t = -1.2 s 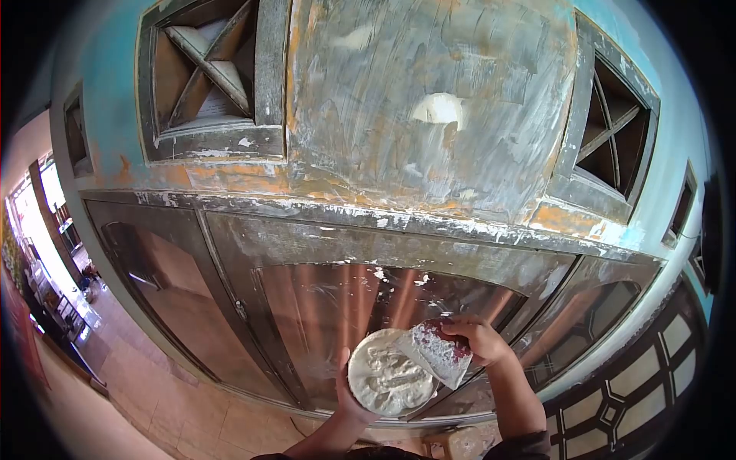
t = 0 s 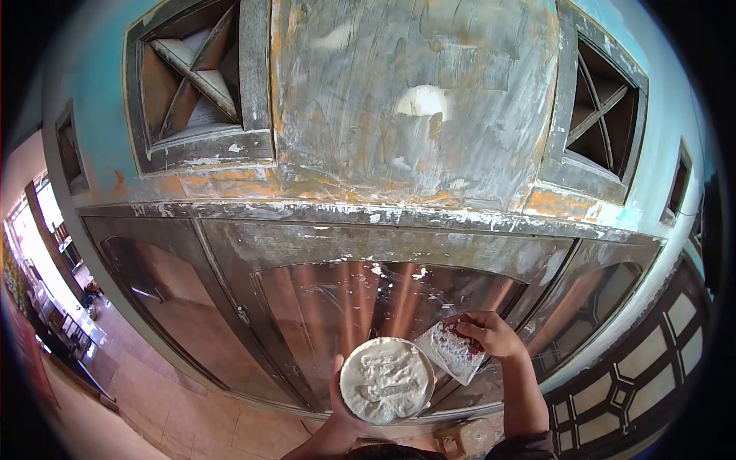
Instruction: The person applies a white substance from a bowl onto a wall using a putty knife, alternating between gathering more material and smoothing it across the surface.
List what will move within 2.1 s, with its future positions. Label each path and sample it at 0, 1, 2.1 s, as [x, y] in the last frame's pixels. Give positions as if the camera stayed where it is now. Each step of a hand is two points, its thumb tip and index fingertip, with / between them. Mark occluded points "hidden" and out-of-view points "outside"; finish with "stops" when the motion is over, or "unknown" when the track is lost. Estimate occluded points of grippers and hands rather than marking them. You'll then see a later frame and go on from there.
red putty knife smeared with white: [453, 347] [437, 346] [446, 336]
right hand: [459, 326]/[449, 323] [437, 328]/[439, 322] [449, 310]/[442, 305]

